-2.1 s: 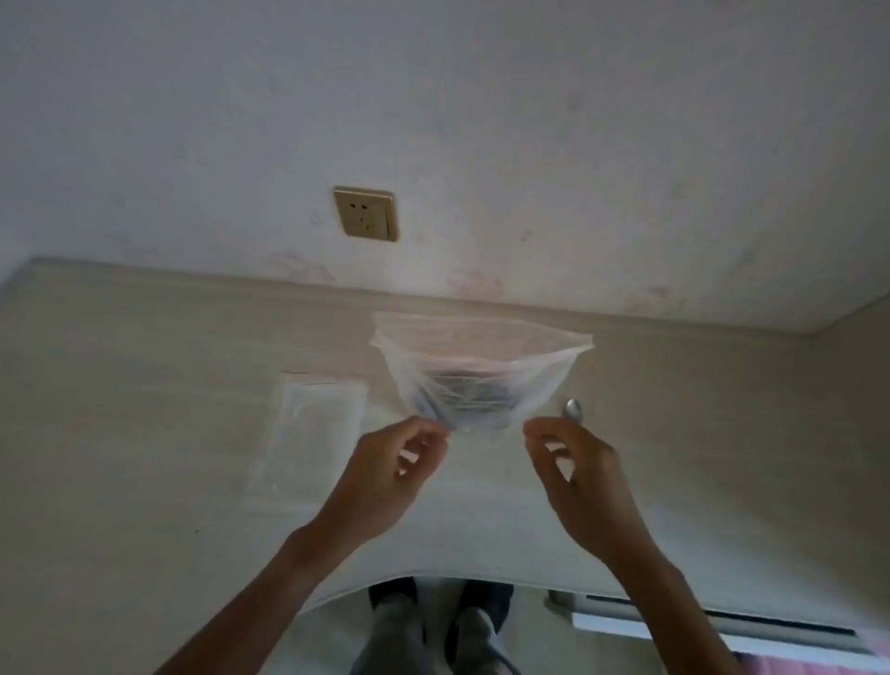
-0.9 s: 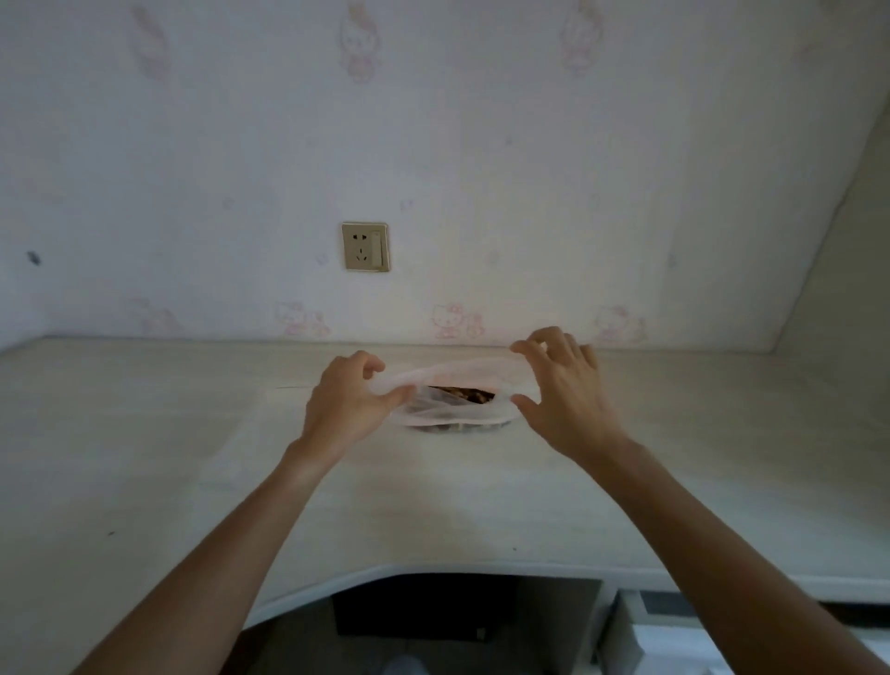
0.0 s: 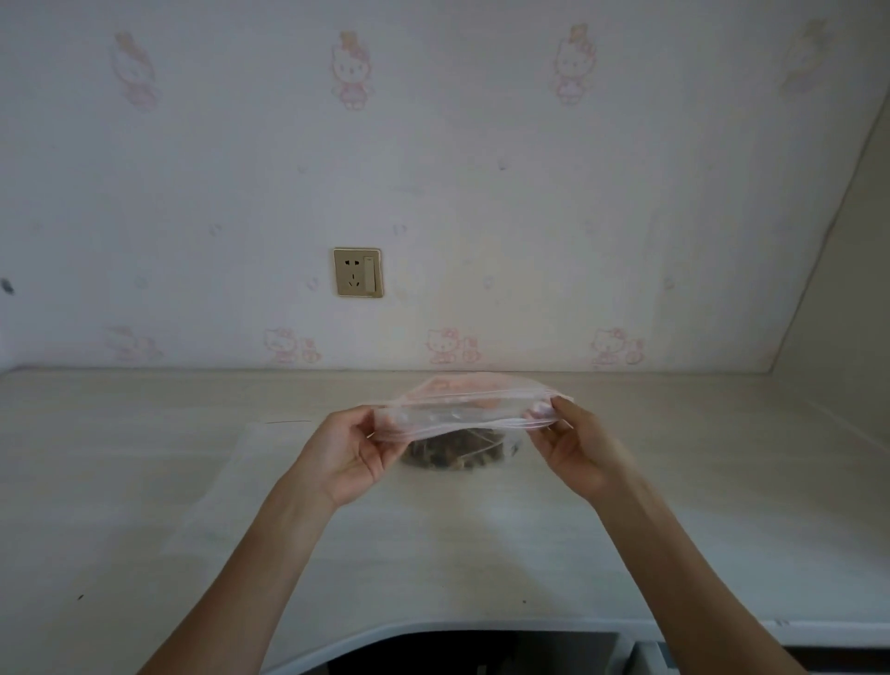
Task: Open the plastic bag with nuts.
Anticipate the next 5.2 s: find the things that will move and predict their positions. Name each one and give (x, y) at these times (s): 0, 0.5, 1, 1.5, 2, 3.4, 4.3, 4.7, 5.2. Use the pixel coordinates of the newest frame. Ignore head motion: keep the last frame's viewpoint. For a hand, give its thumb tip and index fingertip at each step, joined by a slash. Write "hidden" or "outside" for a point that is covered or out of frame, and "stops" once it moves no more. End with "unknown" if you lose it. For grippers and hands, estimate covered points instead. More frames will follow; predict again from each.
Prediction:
large translucent bag of nuts: (462, 422) (455, 423) (461, 430) (461, 433) (457, 433) (449, 429) (455, 429) (455, 429) (449, 438)
left hand: (393, 413)/(409, 410) (393, 394)/(406, 398) (400, 402)/(404, 412) (391, 388)/(416, 405) (411, 408)/(409, 406) (387, 408)/(389, 431) (400, 408)/(407, 392) (394, 407)/(407, 388) (382, 406)/(395, 419)
right hand: (543, 400)/(541, 398) (524, 400)/(512, 407) (539, 389)/(517, 395) (539, 391)/(525, 406) (500, 412)/(502, 400) (503, 411)/(518, 438) (508, 412)/(504, 410) (521, 404)/(514, 412) (503, 417)/(494, 421)

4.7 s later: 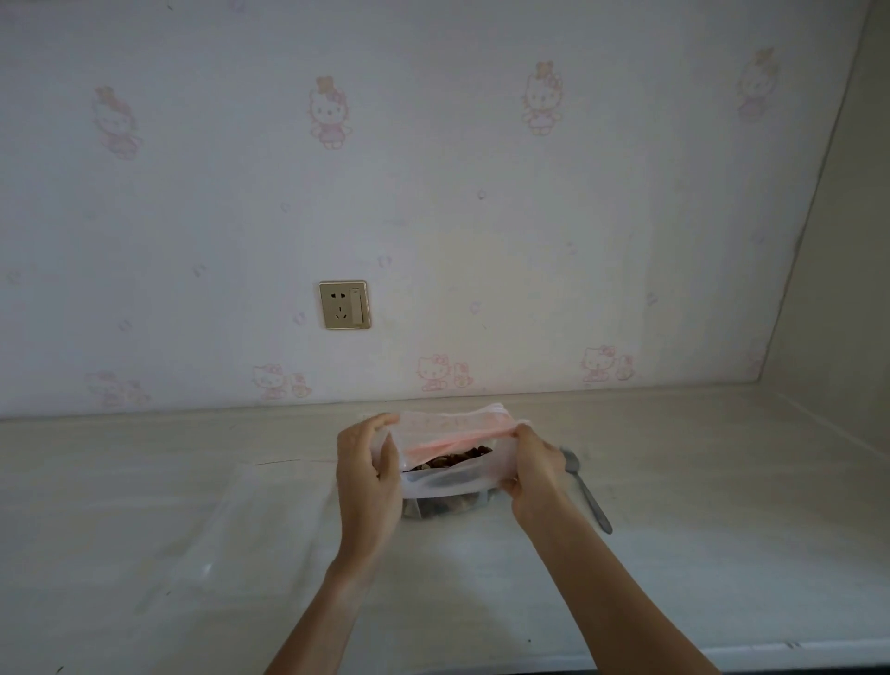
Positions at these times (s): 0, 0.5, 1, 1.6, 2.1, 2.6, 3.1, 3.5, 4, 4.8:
large translucent bag of nuts: (449, 461) (444, 469) (449, 471) (456, 471) (457, 472) (452, 472) (447, 472) (448, 472) (453, 474) (458, 490)
left hand: (386, 441)/(398, 422) (374, 440)/(388, 453) (372, 437)/(370, 478) (394, 469)/(402, 469) (395, 474)/(406, 470) (414, 461)/(403, 463) (411, 441)/(411, 453) (411, 439)/(415, 455) (401, 436)/(419, 448) (445, 518)/(431, 487)
right hand: (514, 430)/(508, 438) (498, 444)/(489, 448) (517, 430)/(515, 450) (510, 469)/(524, 466) (512, 476)/(498, 458) (488, 457)/(494, 436) (496, 442)/(484, 456) (494, 454)/(481, 456) (507, 428)/(509, 443) (480, 510)/(484, 455)

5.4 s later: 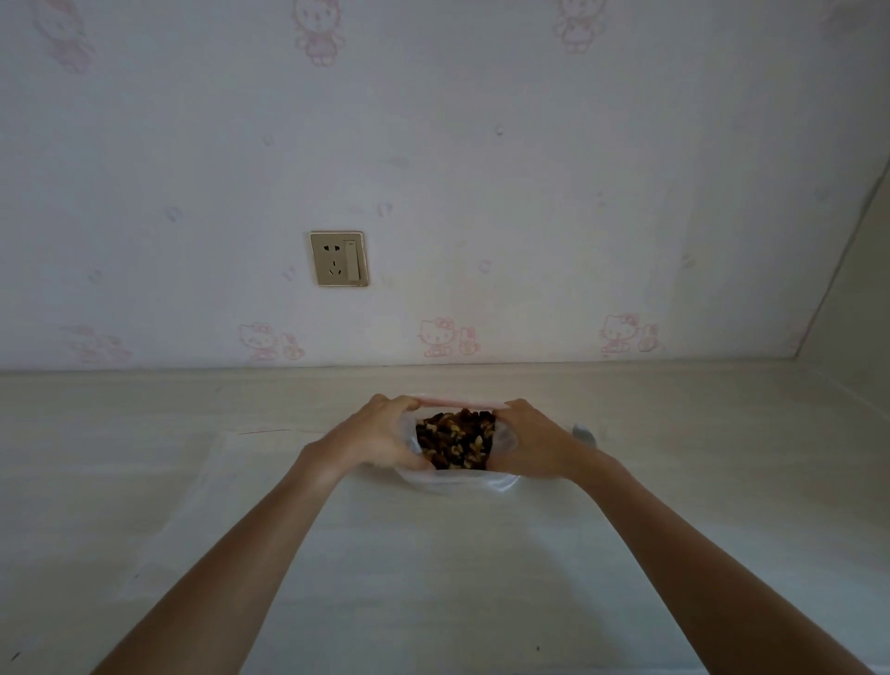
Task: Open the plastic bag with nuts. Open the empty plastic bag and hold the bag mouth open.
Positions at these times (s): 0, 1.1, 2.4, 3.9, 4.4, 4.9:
large translucent bag of nuts: (456, 445) (456, 465) stops
small clear zip bag: (227, 504) (254, 477) (476, 488) (443, 512) (439, 533) (444, 482)
left hand: (434, 470)/(416, 400) (275, 483)/(261, 472) (422, 384)/(390, 390) (440, 398)/(428, 426) (480, 417)/(422, 436) (462, 407)/(459, 424)
right hand: (483, 460)/(485, 420) (450, 516)/(452, 506) (519, 436)/(495, 438) (469, 462)/(486, 449) (469, 425)/(462, 441) (482, 403)/(471, 431)

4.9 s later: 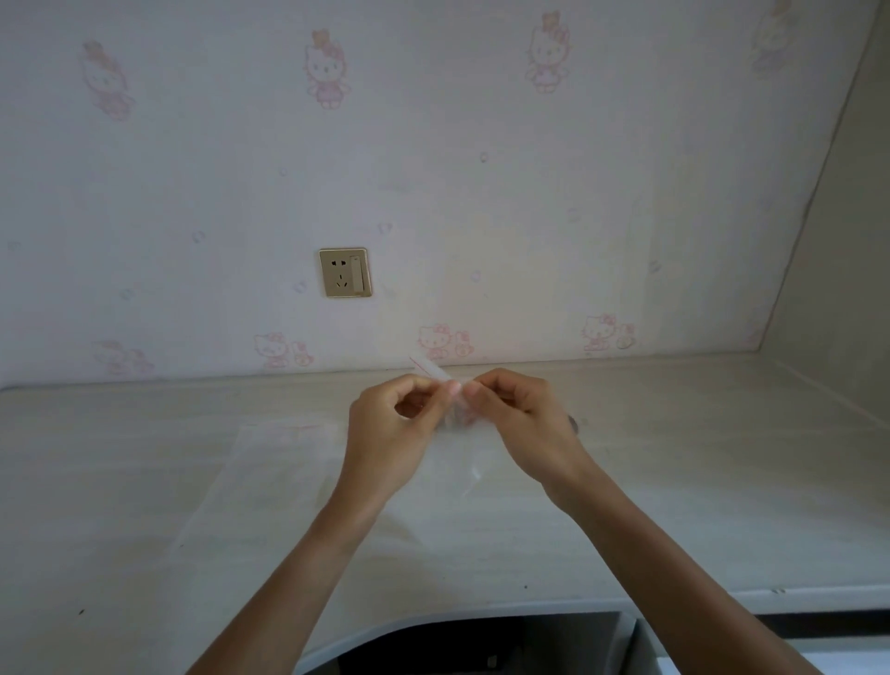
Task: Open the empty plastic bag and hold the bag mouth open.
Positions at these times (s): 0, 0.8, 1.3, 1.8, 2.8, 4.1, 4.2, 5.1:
small clear zip bag: (442, 438) (461, 439) (457, 425) (462, 414) (467, 398) (451, 437) (459, 440) (457, 426)
left hand: (455, 385)/(454, 399) (440, 379)/(431, 383) (417, 395)/(418, 406) (426, 408)/(428, 413) (426, 407)/(406, 412) (420, 425)/(436, 422) (424, 421)/(440, 417) (410, 435)/(403, 434)
right hand: (472, 381)/(464, 405) (460, 390)/(471, 397) (499, 398)/(505, 410) (499, 398)/(483, 397) (506, 415)/(511, 419) (486, 415)/(472, 421) (495, 417)/(470, 409) (501, 428)/(506, 427)

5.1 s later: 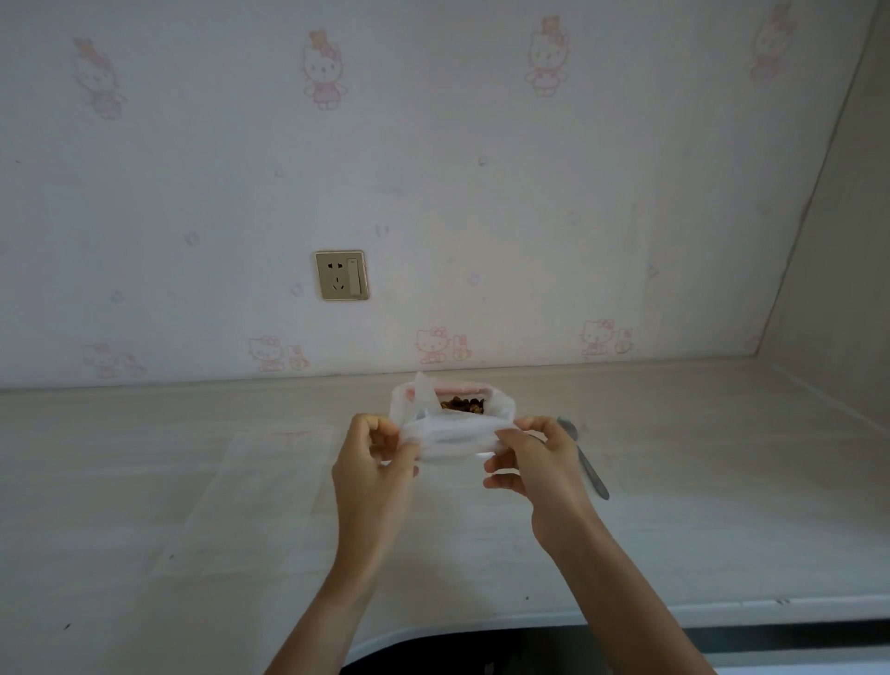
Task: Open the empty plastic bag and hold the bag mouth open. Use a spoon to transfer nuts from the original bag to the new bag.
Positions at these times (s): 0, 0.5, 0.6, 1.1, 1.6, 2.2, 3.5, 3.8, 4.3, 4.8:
small clear zip bag: (456, 433) (458, 437) (461, 441) (458, 453) (452, 457) (473, 473) (461, 492) stops
metal spoon: (584, 459) (584, 459) (584, 459) (584, 459) (584, 459) (584, 459) (584, 459) (581, 455) (579, 451) (504, 404)
left hand: (409, 442)/(401, 441) (424, 445)/(429, 432) (424, 442)/(435, 434) (443, 456)/(441, 457) (418, 449)/(405, 448) (462, 477)/(459, 462) (457, 517)/(459, 487) (429, 429)/(427, 431) (386, 437)/(377, 429) (382, 411)/(371, 412)
right hand: (501, 435)/(506, 434) (496, 439)/(489, 435) (497, 439)/(483, 431) (487, 442)/(466, 433) (489, 447)/(489, 459) (513, 469)/(481, 449) (474, 504)/(474, 489) (504, 436)/(505, 445) (587, 458)/(591, 461) (526, 404)/(526, 413)

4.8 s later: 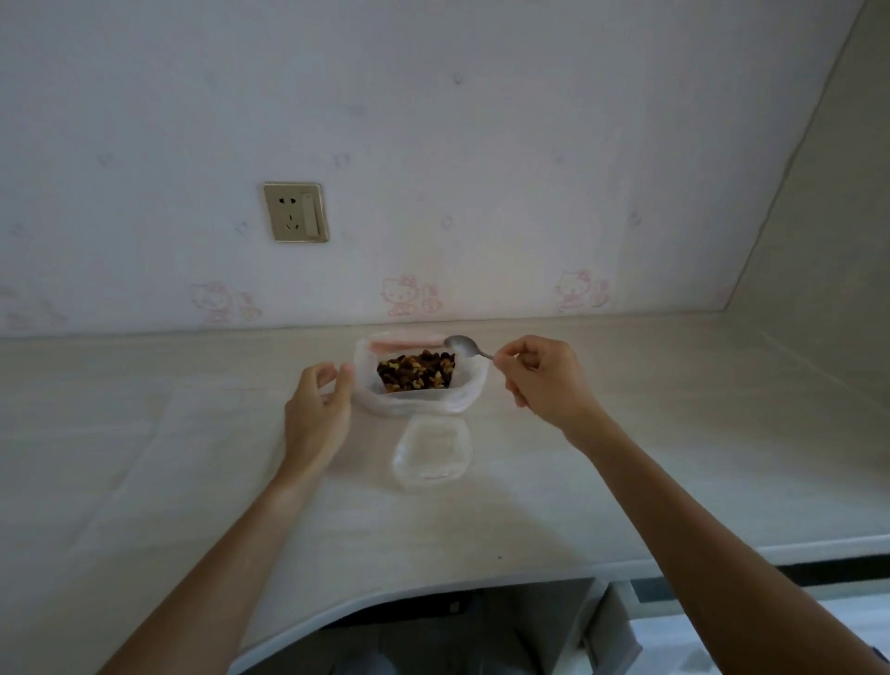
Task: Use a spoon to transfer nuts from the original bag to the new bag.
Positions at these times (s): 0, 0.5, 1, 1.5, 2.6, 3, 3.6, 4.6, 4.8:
metal spoon: (487, 355) (459, 342) (453, 352) (452, 358) (458, 402) (463, 363) (470, 360) (447, 368) (444, 365)
left hand: (345, 365)/(333, 366) (369, 357)/(367, 370) (368, 359)/(371, 364) (373, 358)/(370, 361) (398, 424)/(394, 434) (408, 413)/(400, 423) (387, 351)/(372, 362) (372, 354)/(379, 350) (371, 352)/(375, 349)
right hand: (502, 358)/(501, 367) (470, 325)/(464, 346) (472, 339)/(457, 355) (479, 345)/(462, 354) (464, 359)/(463, 394) (485, 318)/(475, 352) (490, 328)/(482, 351) (469, 348)/(456, 365) (473, 347)/(458, 362)

